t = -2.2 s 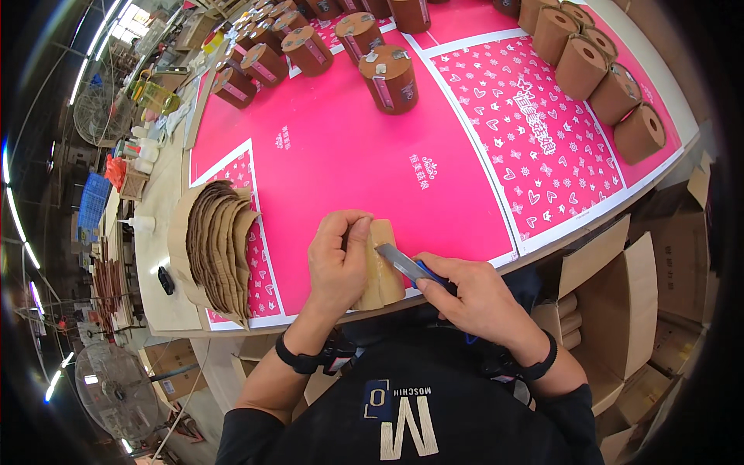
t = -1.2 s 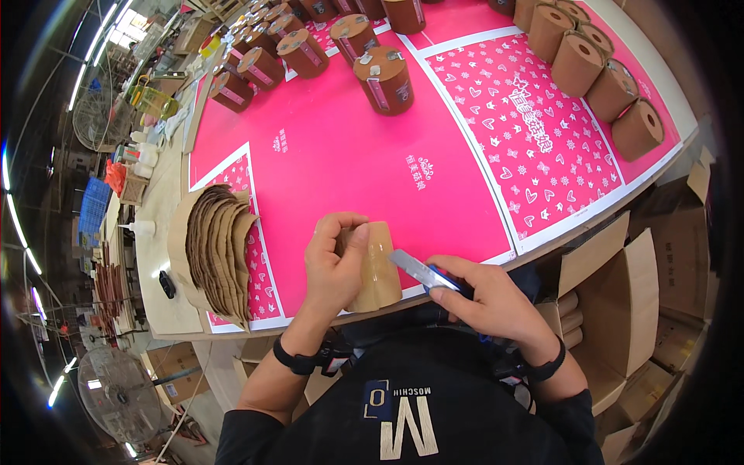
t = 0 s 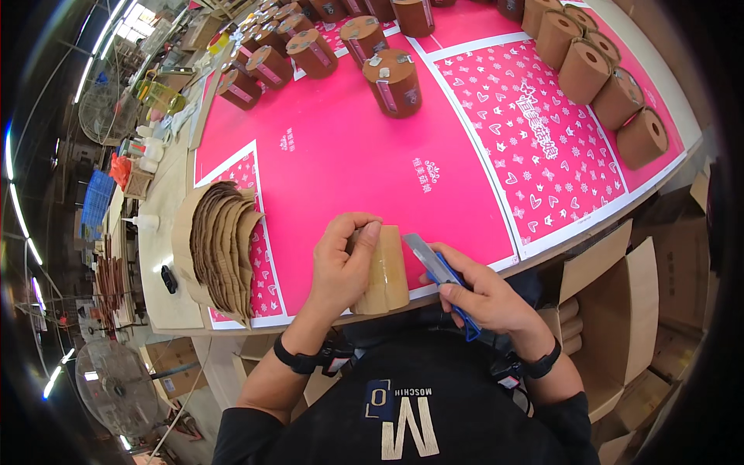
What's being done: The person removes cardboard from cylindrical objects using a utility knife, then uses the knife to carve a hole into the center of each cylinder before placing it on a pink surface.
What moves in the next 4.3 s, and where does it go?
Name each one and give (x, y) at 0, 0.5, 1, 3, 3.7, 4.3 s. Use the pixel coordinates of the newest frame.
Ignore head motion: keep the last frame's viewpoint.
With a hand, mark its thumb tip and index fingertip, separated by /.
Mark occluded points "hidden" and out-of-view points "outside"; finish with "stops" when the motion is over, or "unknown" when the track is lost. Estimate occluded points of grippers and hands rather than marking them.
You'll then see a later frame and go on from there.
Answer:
blue utility knife: (442, 279) (420, 278) (407, 271) (411, 288) (458, 291) (398, 300)
brown cylinder: hidden hidden hidden hidden (382, 279) (391, 265)
cardboard wrapper: (382, 271) (375, 273) (370, 278) (379, 288) (348, 283) (353, 281)
left hand: (372, 224)/(374, 221) (363, 231)/(362, 227) (357, 242)/(350, 236) (360, 259)/(352, 262) (324, 241)/(324, 251) (337, 282)/(330, 245)
right hand: (441, 286)/(428, 246) (419, 277)/(405, 252) (412, 281)/(402, 260) (422, 296)/(408, 270) (467, 303)/(453, 276) (386, 323)/(385, 265)

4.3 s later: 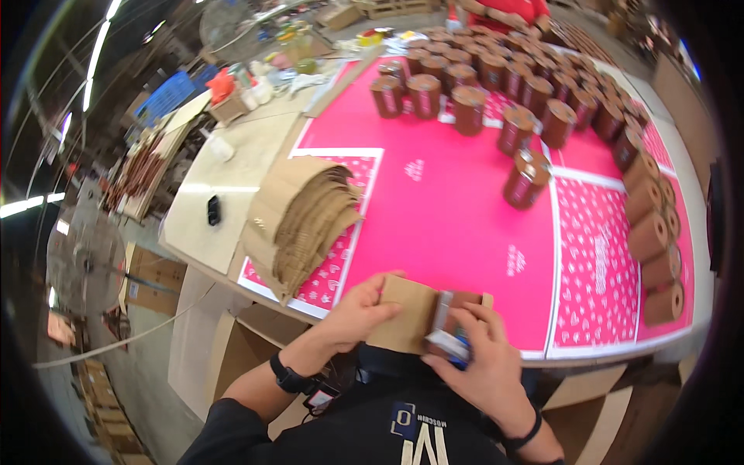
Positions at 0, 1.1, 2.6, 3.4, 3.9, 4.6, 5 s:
blue utility knife: (453, 346) (548, 313) (639, 146) (538, 323) (501, 358) (536, 363) (504, 353)
brown cylinder: (460, 316) (528, 291) (530, 164) stops
cardboard wrapper: (405, 314) (269, 200) stops
brown cylinder: (642, 172) (642, 172) (635, 168) (530, 287) (486, 303) (495, 300) (463, 295)
cardboard wrapper: (638, 173) (638, 173) (633, 169) (516, 291) (464, 302) (475, 302) (470, 299)
left hand: (400, 309)/(406, 274) (262, 264)/(269, 235) (489, 255)/(503, 88) outside/(530, 389) outside/(510, 398) (477, 336)/(500, 269) (458, 316)/(439, 252)
right hand: (431, 361)/(459, 314) (514, 318)/(553, 277) (633, 150)/(637, 153) (540, 327)/(546, 306) (509, 354)/(500, 340) (518, 361)/(539, 329) (490, 358)/(509, 324)

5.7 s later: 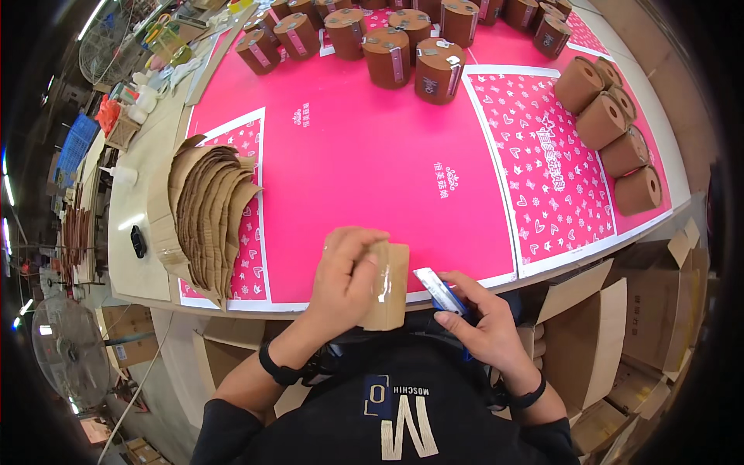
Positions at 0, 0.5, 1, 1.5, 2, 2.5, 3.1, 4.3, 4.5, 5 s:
blue utility knife: (444, 296) (423, 282) (427, 287) (428, 307) (455, 288) (446, 281) (457, 264) (456, 323) (472, 284) (534, 251)
brown cylinder: hidden hidden hidden hidden hidden hidden hidden (417, 268) (454, 262) (494, 245)
cardboard wrapper: (385, 286) (385, 288) (385, 290) (385, 288) (389, 268) (395, 269) (398, 274) (359, 260) (367, 283) (117, 80)
left hand: (370, 259)/(381, 237) (373, 245)/(376, 243) (377, 247)/(378, 249) (377, 242)/(378, 245) (363, 222)/(375, 230) (378, 219)/(389, 230) (397, 220)/(399, 233) (358, 238)/(357, 211) (353, 266)/(364, 232) (132, 220)/(124, 194)
right hand: (439, 314)/(444, 272) (426, 296)/(425, 264) (427, 301)/(425, 268) (429, 319)/(424, 288) (454, 304)/(449, 273) (447, 292)/(438, 262) (458, 282)/(448, 252) (439, 316)/(457, 264) (433, 294)/(470, 236) (498, 259)/(524, 199)

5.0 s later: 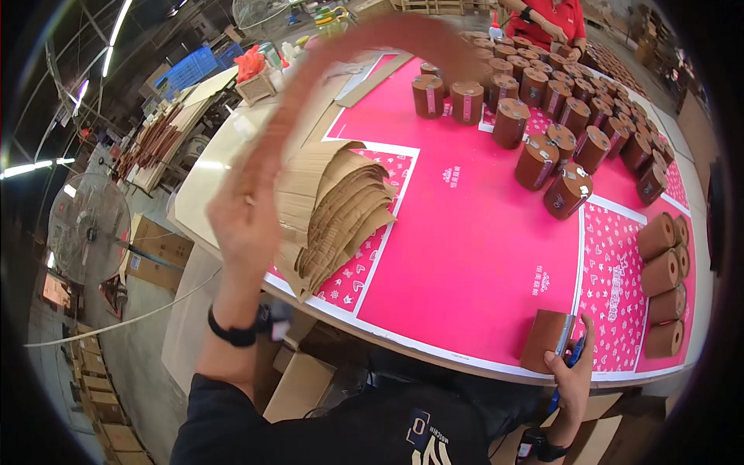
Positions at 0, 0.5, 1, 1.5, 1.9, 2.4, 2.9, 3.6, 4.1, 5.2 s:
blue utility knife: (572, 358) (552, 351) (553, 355) (559, 343) (665, 247) (653, 217) (534, 343) (507, 365) (526, 363) (492, 349)
brown cylinder: (549, 342) (536, 312) (524, 308) (541, 301) (486, 168) (498, 162) stops
cardboard wrapper: (337, 52) (314, 178) stops
cardboard wrapper: (653, 237) (653, 237) (653, 237) (653, 237) (654, 233) (639, 235) (458, 347) (468, 336) (454, 333) (455, 346)
left hand: (280, 181)/(284, 154) (394, 304)/(389, 231) (488, 262)/(514, 290) (512, 259)/(517, 277) (484, 180)/(454, 142) (482, 269)/(475, 214) (491, 307)/(494, 297) (476, 318)/(479, 290) (455, 347)/(470, 304) (471, 312)/(476, 308)
right hand: (545, 354)/(580, 315) (512, 349)/(572, 304) (531, 346)/(559, 306) (537, 334)/(565, 301) (653, 250)/(669, 231) (650, 231)/(655, 209) (502, 343)/(517, 314) (483, 356)/(499, 331) (519, 363)/(534, 333) (492, 358)/(498, 338)

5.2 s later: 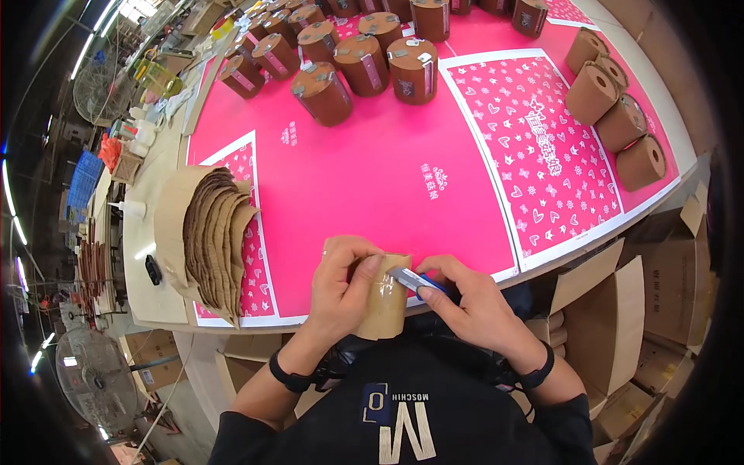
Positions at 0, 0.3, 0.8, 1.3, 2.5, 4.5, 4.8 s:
blue utility knife: (421, 284) (422, 280) (420, 286) (422, 317) (503, 282) (574, 165) (480, 257)
brown cylinder: hidden hidden hidden hidden (453, 313) (457, 78) (457, 78)
cardboard wrapper: (382, 298) (385, 298) (387, 298) (389, 296) (375, 359) (170, 229) (170, 229)
brown cylinder: (592, 94) (592, 94) (592, 94) (592, 94) (592, 94) (522, 155) hidden
cardboard wrapper: (588, 96) (588, 96) (588, 96) (588, 96) (588, 96) (515, 160) (396, 300)
left hand: (373, 258)/(377, 251) (376, 253)/(380, 251) (378, 254)/(380, 253) (377, 250)/(380, 251) (371, 356)/(392, 315) (367, 317)/(360, 267) (402, 306)/(395, 217)
right hand: (425, 293)/(424, 267) (427, 287)/(427, 264) (422, 297)/(419, 274) (419, 330)/(413, 311) (465, 311)/(482, 238) (541, 177)/(551, 138) (440, 279)/(441, 236)

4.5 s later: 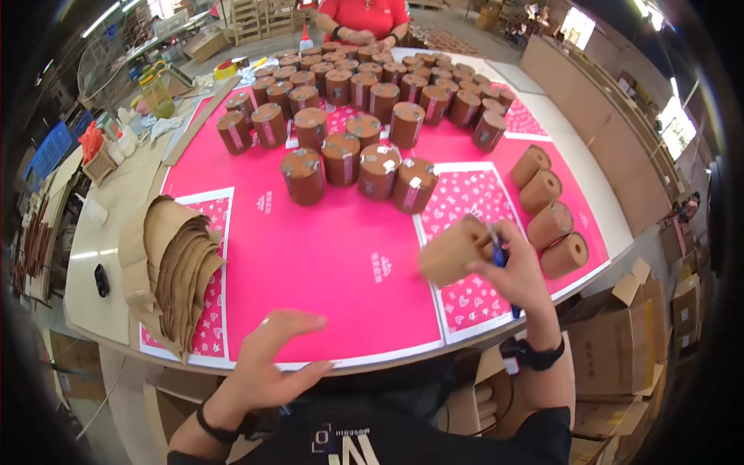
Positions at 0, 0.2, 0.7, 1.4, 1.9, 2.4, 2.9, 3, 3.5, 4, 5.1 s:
blue utility knife: (500, 258) (416, 324) (401, 345) (402, 353) (391, 350) (387, 344) (394, 333) (394, 333) (391, 336) (389, 365) (475, 322)
brown cylinder: (457, 250) hidden hidden hidden hidden hidden hidden hidden hidden hidden (444, 321)
cardboard wrapper: (451, 253) (347, 353) (339, 334) (342, 331) (342, 334) (357, 345) (365, 345) (366, 347) (370, 346) (371, 346) (302, 334)
left hand: (321, 365)/(321, 323) (353, 357)/(349, 289) (344, 345)/(321, 292) (316, 338)/(295, 343) (353, 320)/(353, 280) (348, 336)/(336, 315) (354, 314)/(359, 309) (355, 315)/(359, 310) (358, 316)/(360, 314) (352, 308)/(354, 313) (271, 339)/(287, 301)
right hand: (471, 267)/(483, 237) (384, 339)/(386, 307) (387, 354)/(387, 313) (393, 356)/(393, 331) (387, 358)/(388, 338) (389, 351)/(390, 330) (400, 335)/(398, 321) (400, 336)/(398, 321) (395, 339)/(393, 322) (392, 365)/(388, 350) (451, 329)/(463, 292)

